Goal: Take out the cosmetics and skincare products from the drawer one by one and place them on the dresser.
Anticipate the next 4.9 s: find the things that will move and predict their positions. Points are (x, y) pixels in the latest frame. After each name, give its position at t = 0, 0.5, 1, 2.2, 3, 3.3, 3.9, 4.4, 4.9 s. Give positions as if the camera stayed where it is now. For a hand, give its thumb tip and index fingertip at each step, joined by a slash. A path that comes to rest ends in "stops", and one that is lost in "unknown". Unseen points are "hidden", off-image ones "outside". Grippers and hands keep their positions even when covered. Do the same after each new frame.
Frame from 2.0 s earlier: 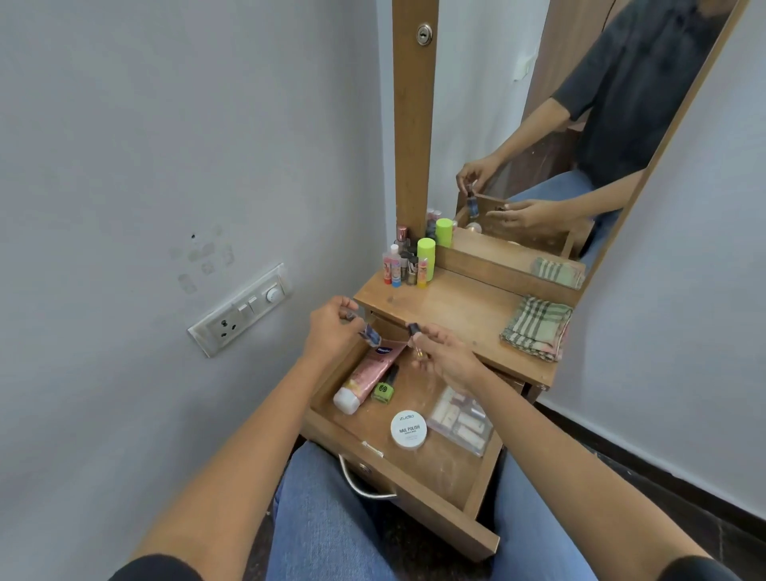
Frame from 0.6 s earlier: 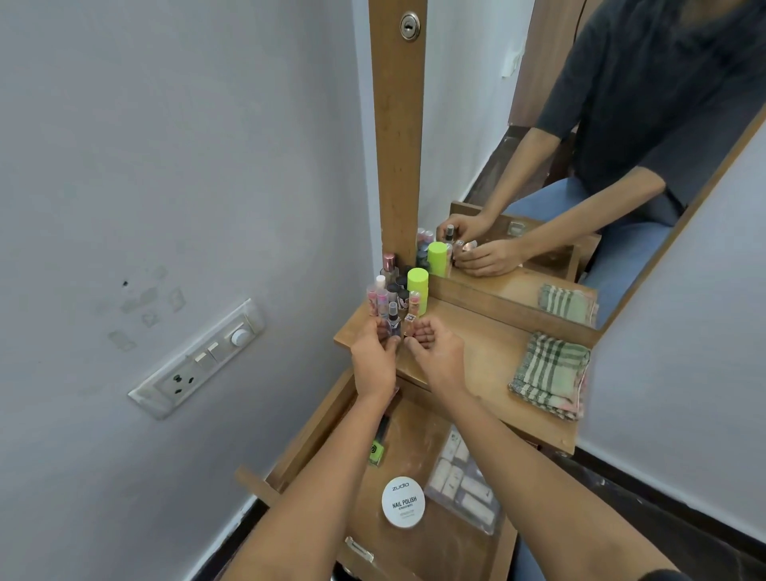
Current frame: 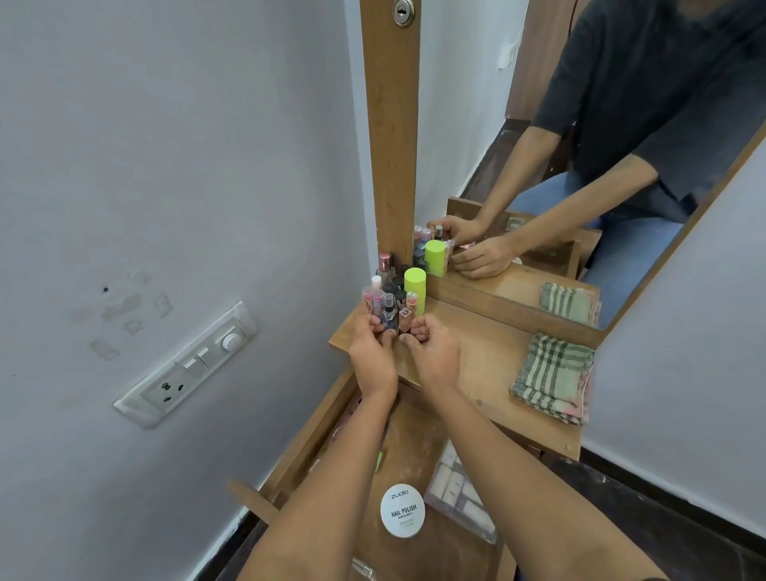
green nail polish bottle: (379, 460) (379, 460) (379, 460) (375, 442) (393, 425) (392, 388) (382, 341) (364, 324) (365, 328)
pink Vaseline tube: (345, 419) hidden hidden (362, 416) (355, 413) (347, 427) (316, 360) (321, 357) (389, 334)
left hand: (390, 331)/(382, 325) (387, 329)/(379, 324) (387, 330)/(383, 327) (354, 443)/(340, 431) (358, 455)/(335, 435) (347, 460)/(322, 445) (339, 405)/(308, 378) (348, 393)/(308, 372) (391, 388)/(366, 360)
right hand: (403, 338)/(407, 330) (403, 336)/(406, 332) (402, 331)/(407, 331) (363, 455)/(385, 435) (384, 439)/(392, 431) (380, 398)/(388, 389) (379, 356)/(381, 341) (370, 340)/(372, 322) (368, 378)/(383, 360)

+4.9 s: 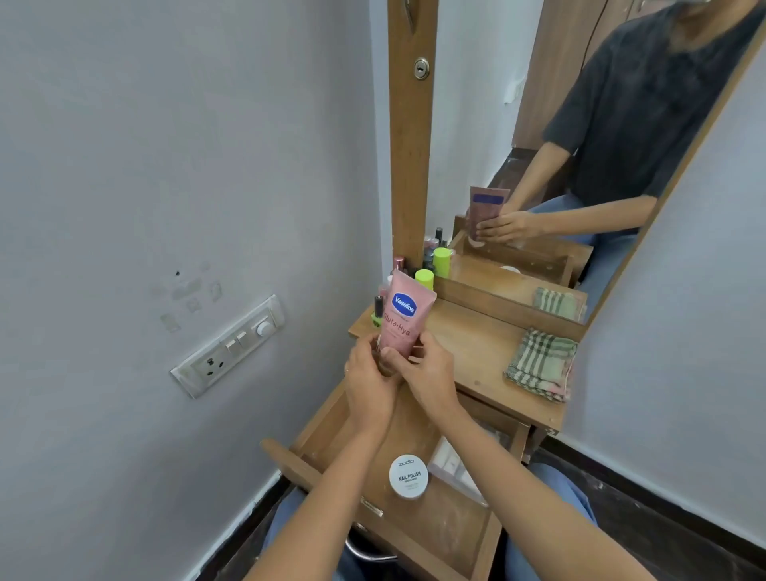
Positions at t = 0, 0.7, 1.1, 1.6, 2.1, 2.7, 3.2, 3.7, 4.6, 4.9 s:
pink Vaseline tube: (402, 319) (454, 274) stops
round white jar: (408, 476) (408, 476) (408, 476) (406, 474) (403, 472) (405, 338) stops
clear plastic box: (461, 466) (461, 466) (461, 466) (461, 466) (461, 466) (461, 466) (461, 466) (461, 466) (477, 456) (477, 455)
left hand: (403, 362)/(383, 339) (405, 424)/(395, 401) (397, 429)/(387, 409) (376, 427)/(373, 417) (371, 424)/(368, 414) (378, 354)/(363, 345) (385, 325)/(372, 312) (374, 328)/(366, 315) (437, 453)/(445, 455) (439, 464)/(438, 462)
right hand: (385, 351)/(397, 338) (446, 291)/(459, 278) (446, 298)/(463, 284) (401, 489)/(402, 444) (401, 491)/(402, 447) (398, 350)/(411, 327) (401, 350)/(409, 333) (407, 349)/(409, 326) (478, 475)/(468, 440) (480, 476)/(470, 439)

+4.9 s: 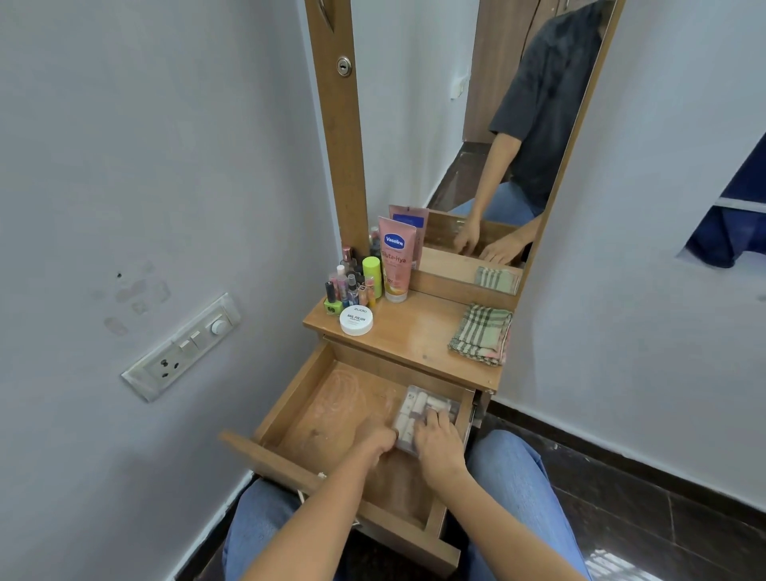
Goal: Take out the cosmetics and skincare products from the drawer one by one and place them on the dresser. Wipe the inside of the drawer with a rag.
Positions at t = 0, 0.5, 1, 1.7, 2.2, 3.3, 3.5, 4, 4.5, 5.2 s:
clear plastic box: (424, 419) (410, 412) (408, 348) (426, 315) stops
green checked rag: (481, 333) (481, 333) (481, 333) (481, 333) (481, 333) (426, 398) (414, 405) (429, 429) (406, 423) (397, 412)
left hand: (394, 435)/(395, 434) (373, 422)/(378, 425) (369, 354)/(373, 360) (393, 353)/(390, 349) (370, 379)/(365, 373) (309, 429)/(318, 409) (306, 412)/(305, 397) (294, 413)/(296, 392) (294, 418)/(295, 389) (284, 414)/(292, 390)
right hand: (432, 441)/(422, 410) (395, 460)/(390, 436) (402, 385)/(395, 364) (424, 337)/(415, 327) (426, 335)/(421, 319) (431, 393)/(419, 385) (429, 421)/(410, 409) (399, 444)/(425, 416) (393, 434)/(405, 404) (387, 424)/(393, 393)

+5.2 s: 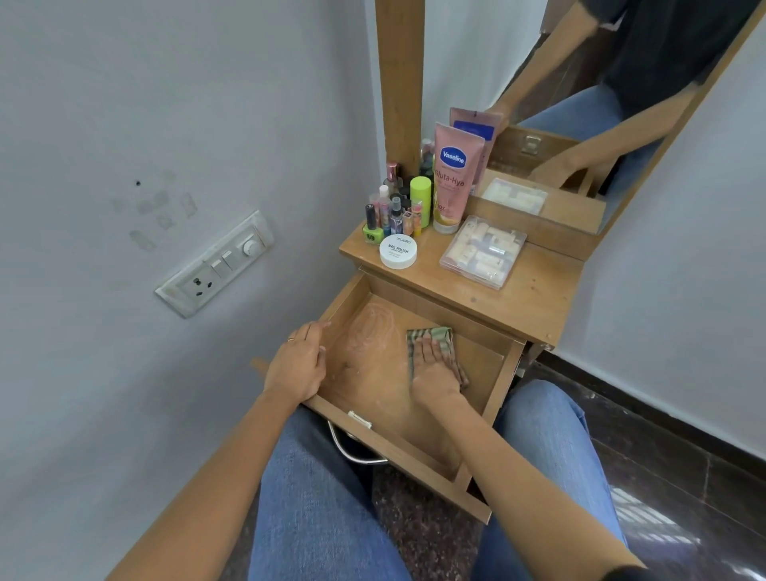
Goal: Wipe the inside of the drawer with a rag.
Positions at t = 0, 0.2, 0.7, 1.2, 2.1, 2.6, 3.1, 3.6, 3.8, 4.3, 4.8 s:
green checked rag: (434, 353) (453, 370) (419, 336) (453, 355) (435, 347) (387, 315) (414, 333) (380, 314) (375, 322) (377, 316) (368, 335)
left hand: (318, 345)/(326, 321) (297, 357)/(323, 323) (303, 342)/(325, 324) (308, 336)/(325, 325) stops
right hand: (424, 365)/(432, 333) (440, 389)/(450, 354) (406, 351)/(412, 318) (431, 366)/(447, 332) (425, 358)/(430, 330) (370, 326)/(374, 299) (407, 344)/(407, 314) (369, 330)/(373, 300) (362, 344)/(365, 308) (363, 338)/(371, 297) (360, 353)/(353, 319)

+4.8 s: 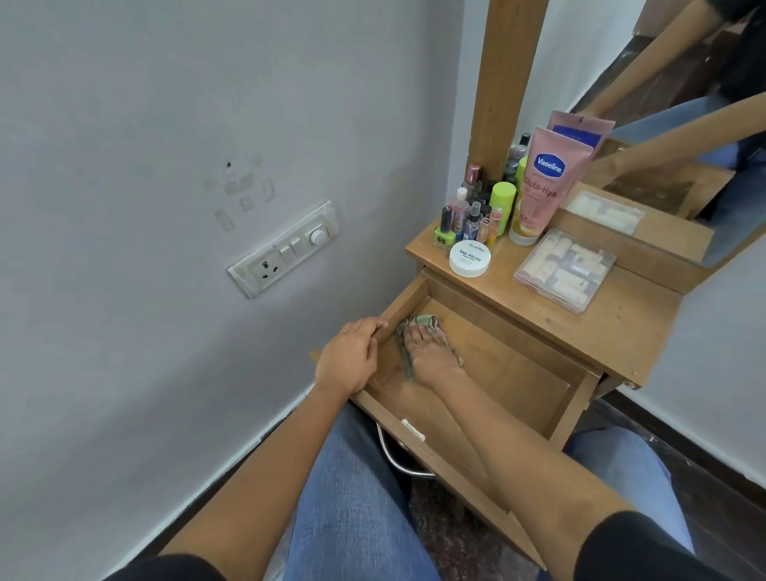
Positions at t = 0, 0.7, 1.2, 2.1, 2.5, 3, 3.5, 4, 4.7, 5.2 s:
green checked rag: (424, 340) (433, 327) (419, 338) (432, 329) (398, 367) (452, 427) (393, 371) (433, 322) (407, 352) (421, 345)
left hand: (371, 338)/(384, 323) (368, 339)/(384, 322) (366, 339)/(384, 321) (355, 341)/(381, 324) (358, 334)/(380, 323) stops
right hand: (413, 357)/(409, 321) (416, 344)/(415, 312) (406, 344)/(405, 326) (416, 340)/(412, 321) (401, 388)/(370, 362) (466, 436)/(427, 417) (384, 382)/(361, 360) (431, 333)/(412, 318) (405, 362)/(385, 344) (412, 360)/(397, 341)

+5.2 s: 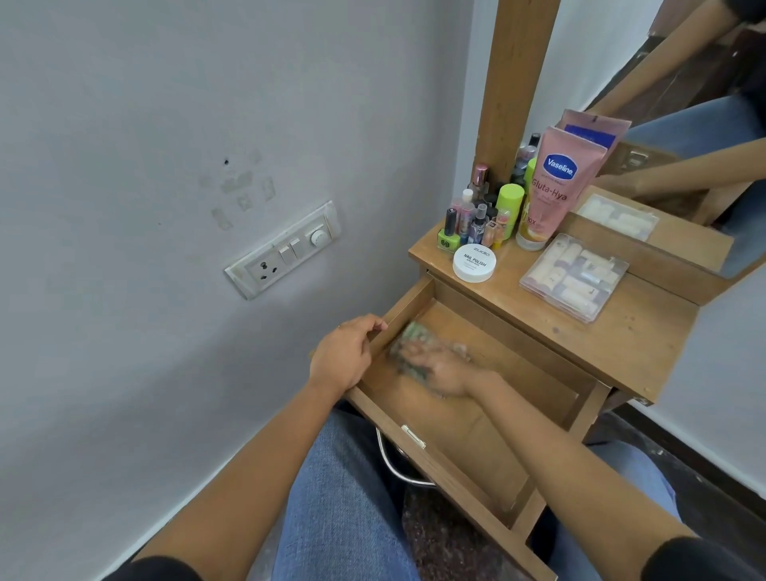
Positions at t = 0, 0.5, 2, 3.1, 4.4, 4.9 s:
green checked rag: (423, 351) (441, 325) (401, 386) (392, 380) (495, 466) (507, 471)
left hand: (358, 339)/(383, 329) (359, 340)/(380, 330) (358, 340)/(382, 331) (360, 339)/(381, 329) (454, 451)/(493, 464) (473, 467)/(504, 494)
right hand: (413, 367)/(398, 347) (440, 340)/(428, 304) (402, 400)/(372, 381) (391, 396)/(364, 376) (567, 450)/(568, 413) (567, 451)/(568, 411)

